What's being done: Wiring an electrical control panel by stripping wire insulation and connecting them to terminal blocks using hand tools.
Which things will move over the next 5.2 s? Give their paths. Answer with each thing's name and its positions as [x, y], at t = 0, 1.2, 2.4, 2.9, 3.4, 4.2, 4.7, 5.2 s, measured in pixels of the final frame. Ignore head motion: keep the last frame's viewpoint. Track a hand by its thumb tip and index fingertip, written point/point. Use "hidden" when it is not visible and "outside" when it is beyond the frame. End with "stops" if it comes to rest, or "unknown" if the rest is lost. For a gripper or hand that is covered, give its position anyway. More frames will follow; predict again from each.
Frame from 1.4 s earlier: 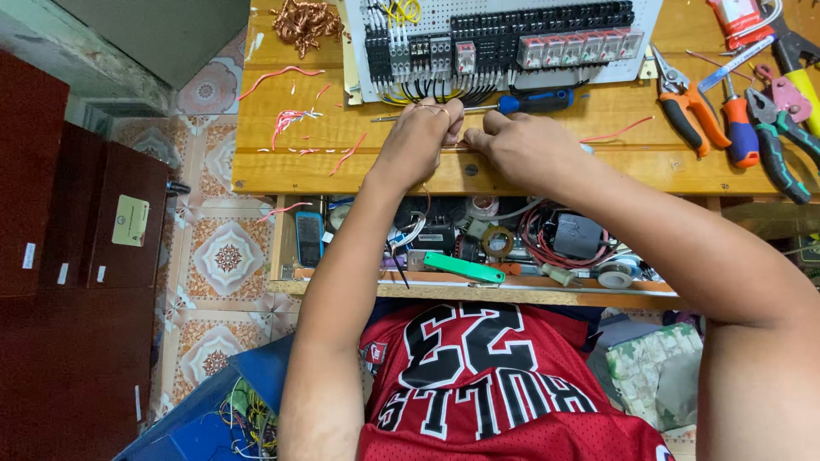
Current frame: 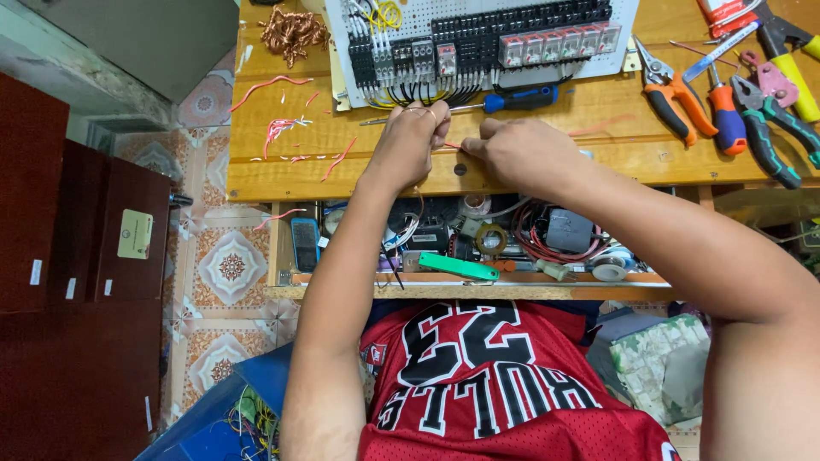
red insulated copper wire: [452, 147] [474, 122] [485, 186] [484, 144] [492, 135] [486, 135] [473, 150] [452, 152]
silver utility knife: [533, 150] [574, 160] [574, 160] [574, 160] [574, 160] [562, 158] [551, 146] [513, 153]
left hand: [445, 139]/[441, 136] [435, 116]/[430, 118] [423, 100]/[416, 135] [467, 141]/[461, 116] [456, 145]/[459, 135] [443, 149]/[446, 146] [442, 149]/[443, 150] [436, 148]/[434, 147]
right hand: [488, 158]/[473, 154] [460, 154]/[457, 134] [504, 157]/[489, 135] [508, 143]/[506, 136] [526, 129]/[529, 129] [531, 177]/[541, 151] [527, 151]/[515, 127] [489, 163]/[482, 139]

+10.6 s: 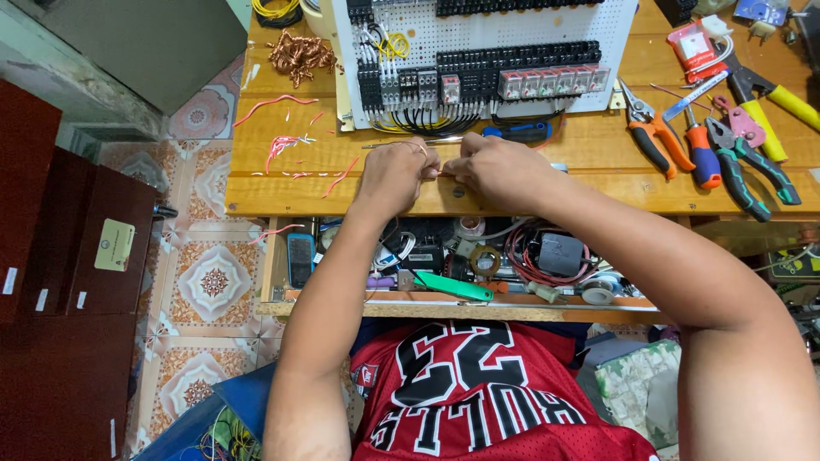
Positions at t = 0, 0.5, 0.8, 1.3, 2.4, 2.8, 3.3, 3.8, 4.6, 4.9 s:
silver utility knife: [512, 169] [511, 175] [511, 178] [517, 183] [498, 181] [500, 180] [502, 179] [504, 178] [505, 179] [508, 172]
right hand: [461, 181]/[459, 180] [463, 180]/[457, 173] [480, 190]/[481, 170] [495, 197]/[507, 185] [462, 184]/[455, 173] [456, 179]/[455, 178] [455, 177]/[458, 179] [456, 187]/[458, 183] [460, 190]/[455, 179] [479, 176]/[467, 162]

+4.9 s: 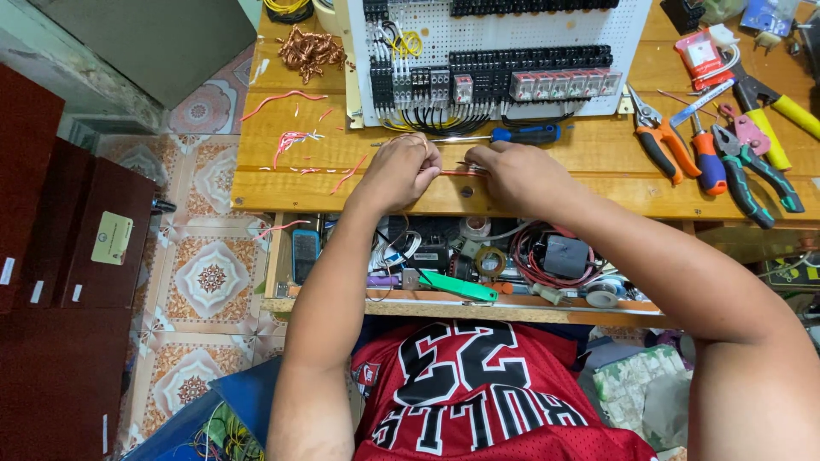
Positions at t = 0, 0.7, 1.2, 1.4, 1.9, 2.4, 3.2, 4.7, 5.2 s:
red insulated copper wire: [455, 174] [452, 174] [453, 174] [455, 175] [452, 176] [445, 175] [443, 173] [463, 152] [489, 167]
silver utility knife: [515, 173] [516, 184] [515, 189] [514, 192] [504, 174] [507, 175] [521, 174] [578, 151] [606, 160]
left hand: [438, 172]/[431, 169] [428, 171]/[435, 177] [422, 172]/[434, 180] [420, 172]/[434, 183] [422, 174]/[436, 182] [423, 172]/[436, 179] [436, 176]/[436, 174] [434, 156]/[431, 153] [445, 168]/[438, 167]
right hand: [486, 176]/[474, 163] [470, 187]/[470, 172] [489, 194]/[482, 183] [493, 199]/[482, 184] [479, 181]/[465, 159] [464, 181]/[464, 180] [464, 186]/[463, 179] [503, 154]/[497, 150] [546, 162]/[536, 152]

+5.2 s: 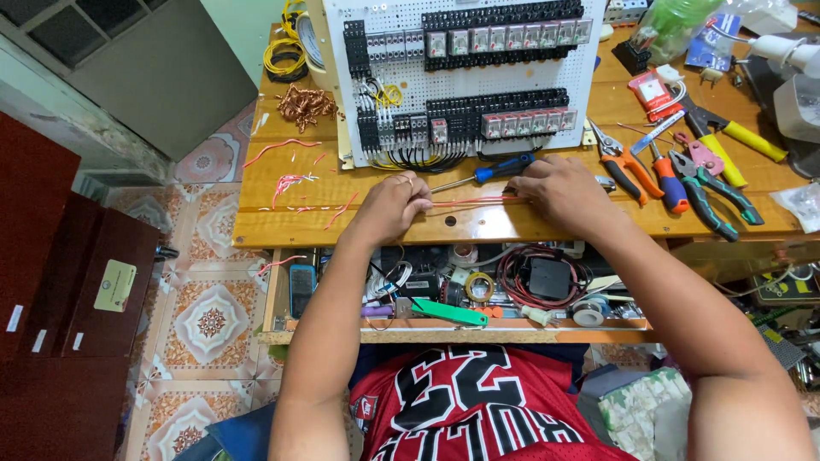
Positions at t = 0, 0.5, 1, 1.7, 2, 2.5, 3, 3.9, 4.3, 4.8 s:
red insulated copper wire: [471, 201] [475, 206] [467, 218] [480, 218] [480, 221] [465, 176] [479, 179] [455, 179] [465, 178] [476, 204]
silver utility knife: [564, 187] [571, 200] [571, 200] [571, 200] [571, 200] [571, 200] [571, 200] [543, 205] [557, 201] [580, 198]
strip of red insulation: hidden hidden hidden hidden hidden [501, 265] [349, 202] [315, 188] stops
left hand: [431, 203]/[425, 203] [442, 204]/[439, 205] [453, 236]/[458, 221] [475, 230]/[467, 231] [473, 243]/[464, 233] [444, 191]/[432, 187] [436, 195]/[427, 192] [434, 191]/[434, 182] [425, 182]/[427, 178] [436, 200]/[433, 195]
right hand: [523, 195]/[514, 186] [455, 255]/[451, 248] [455, 229]/[456, 210] [469, 241]/[469, 252] [474, 242]/[479, 257] [508, 276]/[504, 280] [364, 191]/[370, 188] [498, 206]/[497, 187] [558, 213]/[553, 188] [535, 195]/[530, 177]

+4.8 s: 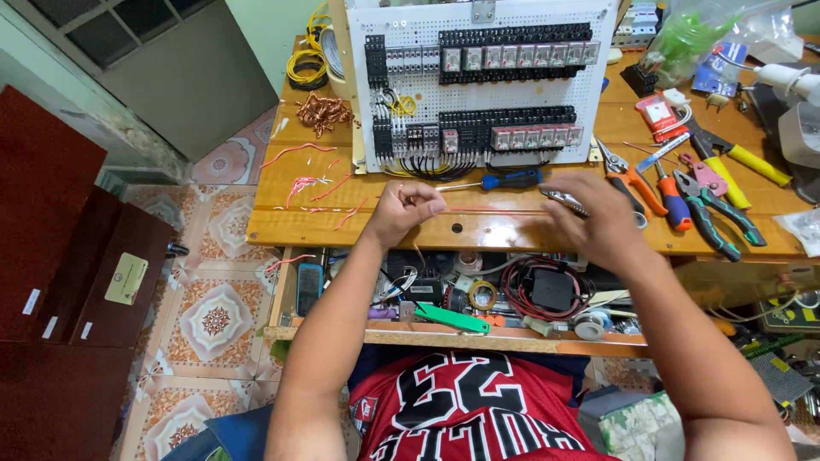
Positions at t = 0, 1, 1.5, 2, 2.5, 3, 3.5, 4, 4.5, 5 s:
red insulated copper wire: [487, 211] [476, 212] [471, 215] [477, 212] [472, 216] [473, 198] [475, 198] [473, 205] [479, 220] [477, 213]
silver utility knife: [589, 209] [598, 211] [598, 211] [598, 211] [598, 211] [598, 211] [598, 211] [598, 211] [582, 205] [582, 185]
left hand: [448, 206]/[446, 201] [454, 213]/[454, 209] [459, 217]/[461, 212] [473, 204]/[467, 210] [471, 209]/[464, 213] [441, 188]/[438, 192] [447, 194]/[441, 193] [442, 197]/[437, 197] [442, 210]/[439, 209] [437, 205]/[436, 200]
right hand: [545, 205]/[541, 187] [494, 212]/[499, 215] [477, 217]/[473, 216] [483, 212]/[478, 220] [478, 221]/[479, 226] [506, 205]/[507, 204] [513, 205]/[515, 203] [502, 215]/[504, 217] [559, 198]/[566, 177] [563, 195]/[563, 171]

